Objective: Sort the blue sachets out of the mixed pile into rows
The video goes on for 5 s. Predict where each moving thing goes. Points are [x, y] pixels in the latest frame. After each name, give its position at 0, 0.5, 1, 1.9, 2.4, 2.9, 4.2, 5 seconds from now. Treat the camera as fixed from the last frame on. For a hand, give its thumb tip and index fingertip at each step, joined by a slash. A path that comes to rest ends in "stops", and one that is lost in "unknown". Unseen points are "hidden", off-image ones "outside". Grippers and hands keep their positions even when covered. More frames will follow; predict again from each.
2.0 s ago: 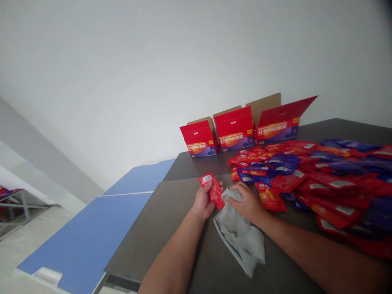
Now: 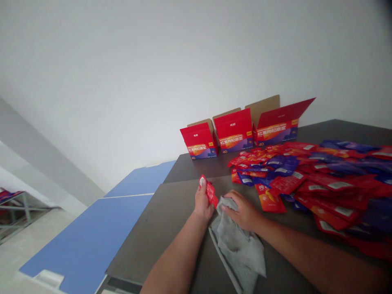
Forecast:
grey cloth: [239, 243] [239, 245] [236, 230] [235, 237] [237, 216] [208, 196] hidden [143, 202]
red sachet: [210, 192] [221, 194] [208, 195] [216, 197] [226, 208] stops
left hand: [204, 180]/[208, 180] [222, 187]/[222, 184] [211, 184]/[213, 186] [214, 196]/[207, 191] [241, 232]/[221, 193] [208, 195]/[206, 190] unknown
right hand: [223, 207]/[223, 201] [224, 204]/[224, 200] [234, 187]/[235, 186] [227, 197]/[227, 194] [236, 188]/[232, 182] [235, 189]/[224, 187] [229, 197]/[224, 200] [232, 199]/[234, 204]

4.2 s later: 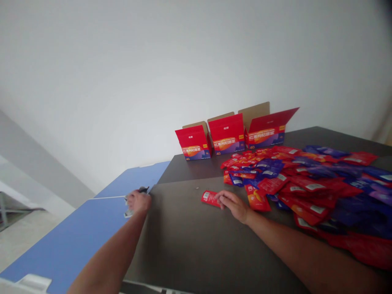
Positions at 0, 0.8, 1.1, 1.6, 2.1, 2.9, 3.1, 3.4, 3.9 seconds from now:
right hand: [221, 198]/[217, 201] [223, 201]/[226, 205] [255, 180]/[257, 179] [272, 175]/[271, 174] [273, 172]/[276, 173] [242, 180]/[241, 174] [246, 175]/[247, 172] [250, 171]/[251, 173] [231, 175]/[230, 177]

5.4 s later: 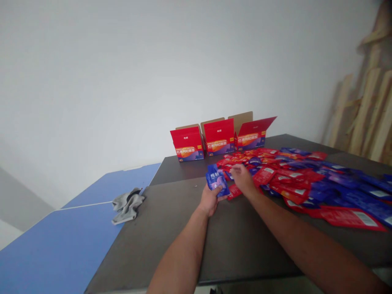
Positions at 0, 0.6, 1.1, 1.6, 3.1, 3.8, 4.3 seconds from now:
blue sachet: [212, 181] [211, 181] [211, 182] [205, 179] [192, 194] [181, 188] hidden
blue sachet: [218, 182] [218, 181] [218, 181] [210, 178] [221, 182] stops
blue sachet: hidden hidden [256, 155] [220, 180] [226, 178] stops
left hand: [224, 186]/[219, 181] [225, 187]/[220, 180] [224, 186]/[220, 180] [218, 184]/[215, 180] [183, 199]/[187, 196] [184, 195]/[185, 189] unknown
right hand: [233, 170]/[232, 167] [254, 166]/[254, 161] [264, 155]/[266, 156] [219, 187]/[221, 181] [223, 182]/[224, 179] stops

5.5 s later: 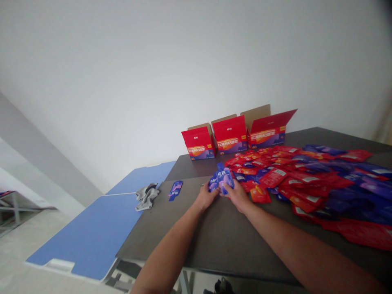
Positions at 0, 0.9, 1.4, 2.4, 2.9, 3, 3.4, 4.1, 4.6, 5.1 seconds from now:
blue sachet: hidden [170, 202] [170, 203] [166, 209] stops
blue sachet: [225, 179] [225, 179] [225, 180] [226, 180] [221, 177] [219, 177] [212, 182] [200, 190] [196, 200] hidden
right hand: [223, 183]/[224, 180] [223, 183]/[224, 180] [223, 183]/[224, 181] [224, 185]/[226, 180] [223, 186]/[222, 180] [222, 188]/[220, 181] [220, 190]/[217, 181] [222, 187]/[219, 185] stops

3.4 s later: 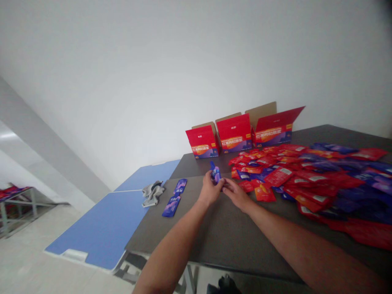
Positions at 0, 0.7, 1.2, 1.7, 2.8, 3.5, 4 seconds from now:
blue sachet: [216, 180] [204, 188] [200, 198] hidden [190, 182] [189, 185] [189, 185]
right hand: [224, 188]/[221, 180] [226, 185]/[223, 183] [225, 185]/[223, 184] [225, 185]/[223, 185] [226, 190]/[223, 186] [227, 199]/[226, 205] [235, 186]/[233, 190]

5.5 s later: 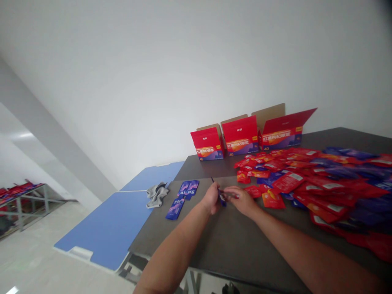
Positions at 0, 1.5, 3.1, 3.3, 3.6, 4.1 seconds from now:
blue sachet: [220, 195] [184, 202] [184, 209] stops
blue sachet: hidden hidden [246, 166] [231, 164] [225, 188] [222, 184]
left hand: [218, 185]/[225, 189] [198, 199]/[187, 197] [235, 159]/[236, 159] [214, 158]/[217, 159] [211, 174]/[213, 176] [228, 187]/[227, 180]
right hand: [230, 197]/[224, 192] [233, 198]/[228, 199] [232, 198]/[229, 200] [235, 186]/[235, 183] [228, 191]/[228, 192] [229, 190]/[226, 192]

